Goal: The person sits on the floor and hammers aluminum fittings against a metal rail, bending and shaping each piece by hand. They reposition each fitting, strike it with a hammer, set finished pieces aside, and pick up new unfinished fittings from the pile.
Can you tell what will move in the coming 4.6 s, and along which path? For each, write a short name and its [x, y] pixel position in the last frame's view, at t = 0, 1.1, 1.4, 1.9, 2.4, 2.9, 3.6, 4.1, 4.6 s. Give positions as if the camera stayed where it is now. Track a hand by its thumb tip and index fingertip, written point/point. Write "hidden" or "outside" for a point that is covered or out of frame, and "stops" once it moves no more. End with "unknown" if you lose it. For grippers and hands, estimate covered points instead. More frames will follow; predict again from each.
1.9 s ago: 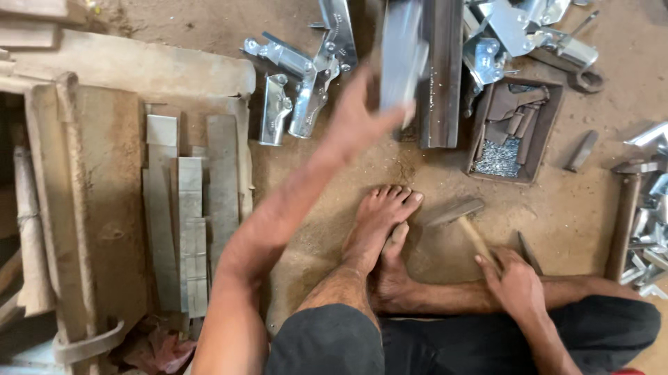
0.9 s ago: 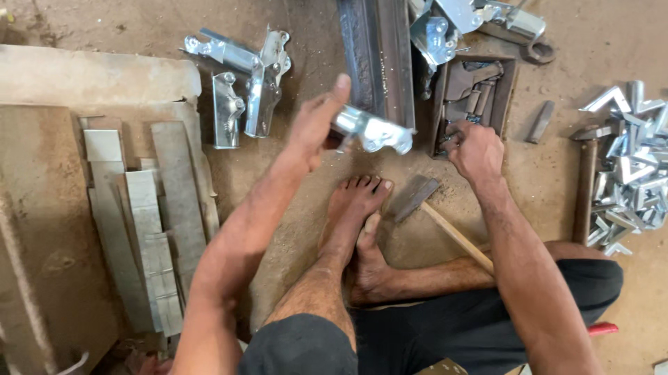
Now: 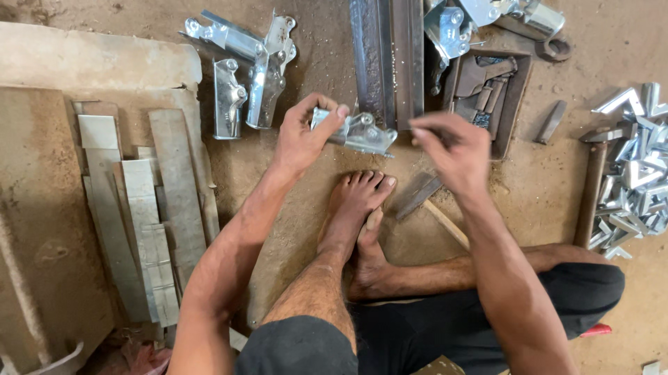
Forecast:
wooden-handled hammer: [436, 213] [467, 207] [436, 169] [448, 185] [432, 168] [450, 190] [431, 168] [463, 185] [459, 185]
shiny aluminum fitting: [353, 131] [376, 136] [376, 135] [377, 135] [376, 135] [376, 134] [375, 134] [377, 119] [378, 120]
left hand: [344, 109]/[341, 115] [376, 116]/[362, 121] [378, 114]/[365, 120] [380, 113]/[367, 120] [378, 113]/[365, 120] [377, 111]/[364, 119] [377, 111]/[364, 119] [369, 93]/[362, 104] [371, 93]/[363, 103]
right hand: [416, 129]/[415, 119] [460, 245]/[474, 231] [447, 212]/[456, 188] [447, 212]/[459, 188] [447, 214]/[459, 191] [446, 214]/[460, 193] [439, 208]/[451, 188] [461, 225]/[469, 209] [455, 224]/[465, 205]

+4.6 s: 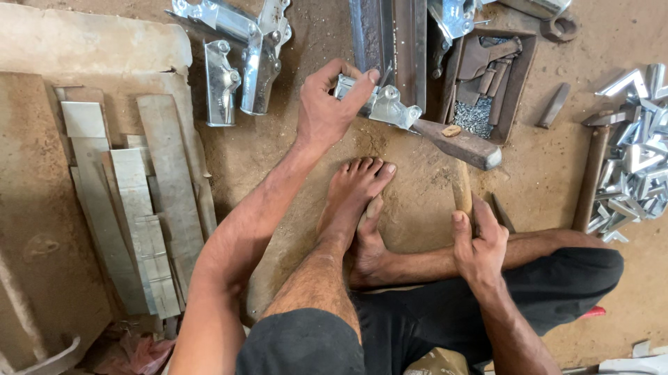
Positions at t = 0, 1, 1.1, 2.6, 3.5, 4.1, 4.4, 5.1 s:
wooden-handled hammer: [460, 172] [460, 166] [460, 166] [455, 168] [454, 167] [452, 164] [445, 160] [446, 163]
left hand: [371, 76]/[362, 88] [376, 79]/[367, 88] [376, 79]/[365, 89] [379, 83]/[366, 94] stops
right hand: [455, 211]/[466, 191] [456, 207]/[467, 187] [455, 206]/[467, 188] [451, 208]/[463, 189] [451, 209]/[462, 189] [450, 205]/[462, 185] [447, 198]/[459, 175] [447, 202]/[461, 179]

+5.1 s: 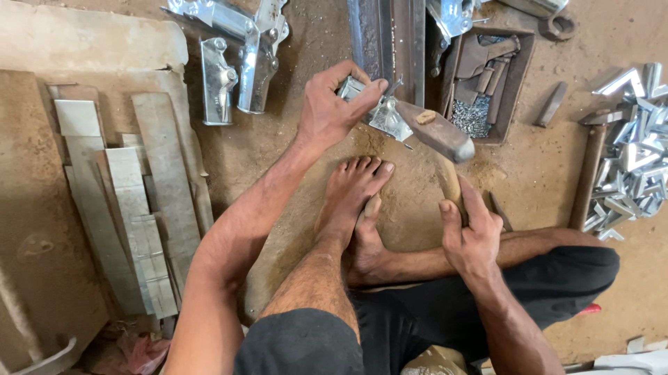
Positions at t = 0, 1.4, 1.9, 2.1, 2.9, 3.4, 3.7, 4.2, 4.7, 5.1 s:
wooden-handled hammer: [444, 161] [547, 280] [434, 213] [431, 206] stops
shiny aluminum fitting: [376, 110] [374, 106] [381, 145] [380, 195] [381, 189] hidden hidden hidden hidden hidden
shiny aluminum fitting: [256, 73] [256, 73] [256, 73] [256, 73] [256, 73] [266, 72] [271, 72] [288, 126] [268, 170] [342, 180]
shiny aluminum fitting: [217, 81] [217, 81] [217, 81] [217, 81] [217, 81] [217, 81] [213, 99] [235, 112] stops
left hand: [382, 84]/[367, 93] [375, 79]/[365, 85] [378, 124]/[374, 123] [381, 197]/[378, 177] [381, 190]/[372, 168] [286, 49]/[232, 2] [270, 104]/[253, 62] [286, 156]/[271, 118] [246, 153]/[262, 115] [330, 151]/[353, 144]
right hand: [445, 201]/[459, 178] [454, 197]/[469, 194] [455, 220]/[467, 201] [428, 204]/[442, 174] [416, 198]/[430, 176] [461, 134]/[460, 114] [451, 125]/[451, 102] [453, 111]/[458, 105] [476, 103]/[478, 97] [397, 126]/[399, 117]

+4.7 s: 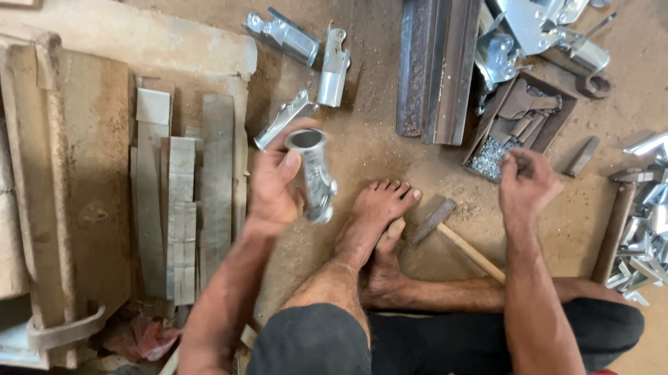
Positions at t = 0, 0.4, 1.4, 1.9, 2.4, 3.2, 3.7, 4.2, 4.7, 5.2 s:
wooden-handled hammer: [455, 239] [455, 239] [455, 239] [455, 239] [455, 239] [480, 234] [492, 226] [466, 198] [574, 329] [465, 234]
shiny aluminum fitting: [313, 175] [372, 198] [419, 227] [410, 198] [405, 196] [407, 162] [405, 158] [404, 155] [406, 155] [393, 170]
left hand: [294, 157]/[311, 127] [363, 170]/[385, 167] [403, 167]/[428, 172] [399, 179]/[417, 162] [407, 197]/[415, 165] [414, 165]/[414, 128] [410, 163]/[412, 126] [412, 159]/[414, 124] [416, 157]/[420, 123] [398, 177]/[397, 138]
right hand: [507, 145]/[510, 140] [430, 155]/[434, 147] [430, 222]/[432, 214] [418, 191]/[419, 183] [412, 191]/[416, 182] [481, 269]/[497, 268] [479, 245]/[486, 239] [474, 234]/[487, 234] [573, 308]/[581, 303] [484, 271]/[502, 271]

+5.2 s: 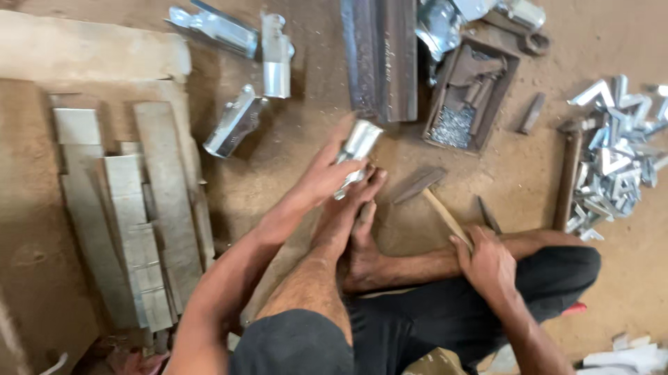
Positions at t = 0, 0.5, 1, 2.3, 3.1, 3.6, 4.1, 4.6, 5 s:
wooden-handled hammer: [436, 205] [438, 201] [438, 201] [438, 201] [447, 196] [446, 161] [453, 176] [446, 158] [452, 177]
shiny aluminum fitting: [356, 154] [342, 158] [356, 149] [356, 151] [348, 121] [353, 131] stops
left hand: [363, 160]/[356, 121] [349, 175]/[342, 126] [354, 162]/[366, 126] [363, 153]/[369, 129] [355, 131]/[353, 115] [364, 139]/[359, 121] [365, 138]/[357, 120] [361, 139]/[356, 118] [360, 138]/[356, 118]
right hand: [459, 237]/[475, 234] [436, 123]/[441, 121] [396, 130]/[399, 121] [351, 111]/[351, 108] [452, 237]/[464, 211] [453, 213]/[466, 180] [449, 205]/[464, 171] [448, 202]/[461, 174] [452, 211]/[478, 199]

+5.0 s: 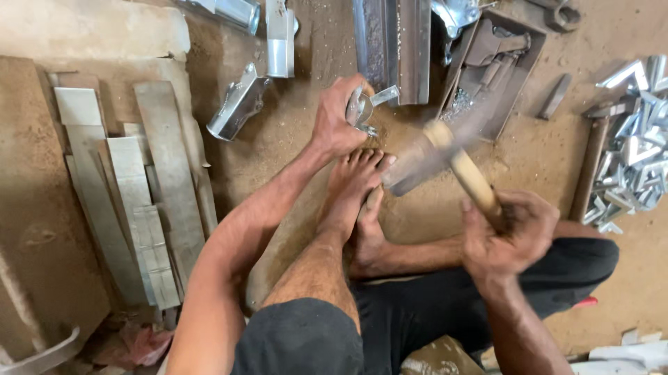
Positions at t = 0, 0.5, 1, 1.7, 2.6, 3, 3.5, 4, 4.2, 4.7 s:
wooden-handled hammer: [461, 167] [433, 144] [448, 173] stops
shiny aluminum fitting: [238, 102] [238, 102] [238, 102] [284, 145] [359, 167] [301, 156] [311, 158] [338, 161] [342, 161] [380, 193]
left hand: [368, 121]/[364, 100] [367, 121]/[365, 97] [273, 77]/[225, 18] [241, 95]/[290, 84] [384, 179]/[361, 134] [313, 146]/[295, 119] [328, 153]/[310, 122] [356, 153]/[339, 121] [362, 160]/[346, 122] [394, 196]/[394, 159]
right hand: [462, 200]/[490, 187] [440, 178]/[452, 170] [465, 122]/[472, 110] [473, 121]/[467, 115] [397, 118]/[401, 116] [323, 50]/[327, 21] [337, 110]/[340, 107] [386, 108]/[398, 99] [387, 102]/[405, 94] [392, 190]/[397, 180]

